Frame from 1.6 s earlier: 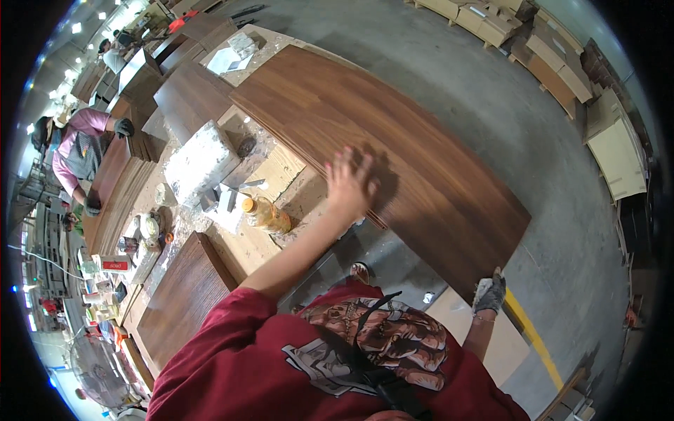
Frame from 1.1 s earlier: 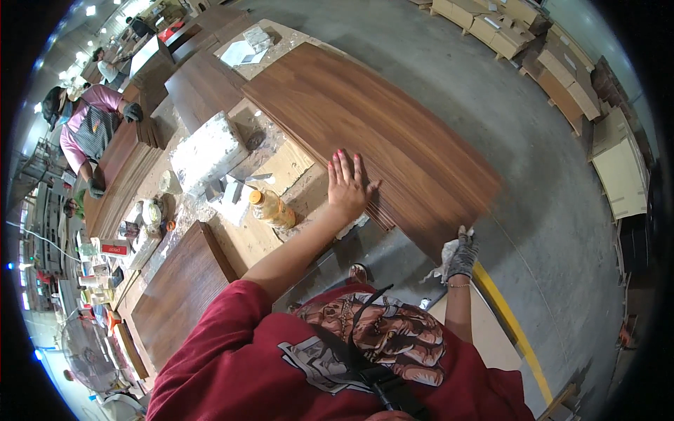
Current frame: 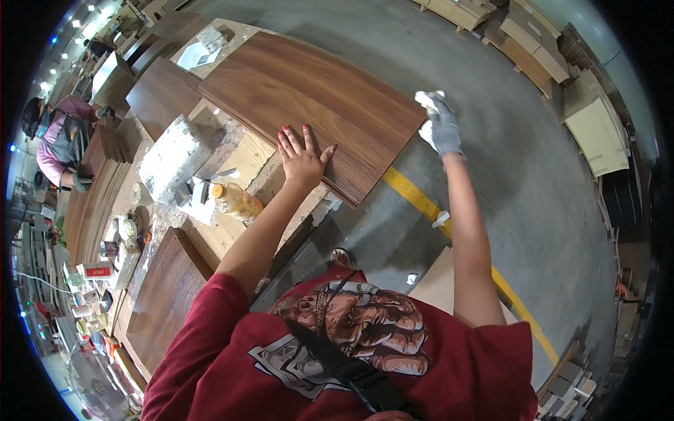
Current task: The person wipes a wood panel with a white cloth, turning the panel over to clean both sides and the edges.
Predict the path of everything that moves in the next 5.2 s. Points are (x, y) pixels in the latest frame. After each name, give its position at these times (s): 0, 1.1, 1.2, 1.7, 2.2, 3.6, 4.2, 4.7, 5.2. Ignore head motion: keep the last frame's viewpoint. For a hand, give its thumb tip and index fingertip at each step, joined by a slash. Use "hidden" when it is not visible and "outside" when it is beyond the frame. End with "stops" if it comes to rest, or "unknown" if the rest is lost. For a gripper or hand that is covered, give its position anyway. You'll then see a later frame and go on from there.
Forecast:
brown wood panel: (314, 108) (310, 92) stops
white cloth: (429, 108) (339, 122) (353, 111) (375, 147) (370, 168) (179, 318) (180, 332) (195, 280) (271, 145)
plastic bottle with orange cap: (236, 201) (236, 201) (236, 201) (236, 201) (236, 201) (236, 201) (236, 201) (236, 201) (281, 178)
left hand: (341, 146)/(311, 122) (323, 150)/(301, 130) (323, 158)/(302, 138) (247, 251)/(277, 245) (202, 346)/(223, 331) (183, 358)/(161, 346) (176, 346)/(173, 334) (148, 364)/(145, 357) (153, 365)/(152, 362)
right hand: (438, 112)/(436, 102) (319, 124)/(313, 119) (335, 115)/(330, 112) (374, 163)/(367, 150) (364, 191)/(363, 167) (185, 332)/(172, 320) (183, 339)/(163, 325) (195, 286)/(189, 272) (263, 136)/(272, 125)

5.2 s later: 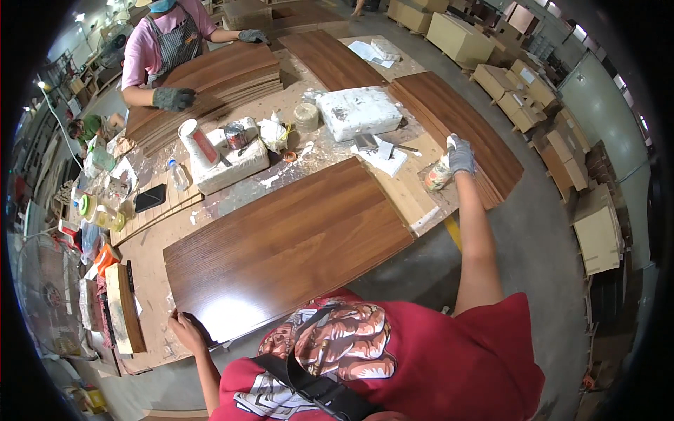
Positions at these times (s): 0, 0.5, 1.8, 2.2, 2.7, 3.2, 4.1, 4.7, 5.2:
white cloth: (453, 147) (454, 149) (496, 203) (472, 151) (430, 143) (285, 206) (388, 212) (356, 217) (354, 248)
plastic bottle with orange cap: (441, 172) (441, 172) (494, 169) (449, 168) (433, 176) (441, 171) stops
left hand: (180, 312)/(177, 308) (177, 318)/(176, 316) (176, 318)/(175, 316) (175, 318)/(176, 316) (178, 319)/(179, 315) (177, 325)/(177, 321) (261, 282)/(254, 263) (305, 258)/(297, 239) unknown
right hand: (455, 140)/(457, 136) (450, 148)/(458, 143) (503, 181)/(493, 181) (469, 146)/(474, 144) (423, 139)/(424, 137) (275, 210)/(271, 206) (378, 211)/(381, 193) (345, 224)/(347, 201) (348, 256)/(351, 236)

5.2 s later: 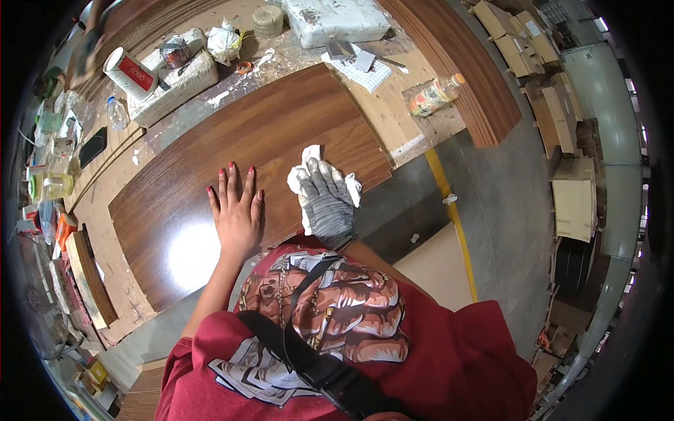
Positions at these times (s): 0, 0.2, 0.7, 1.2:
white cloth: (319, 179) (379, 156) (327, 157) (345, 113)
right hand: (312, 187)/(316, 163) (374, 158)/(378, 139) (312, 164)/(309, 146) (334, 114)/(326, 94)

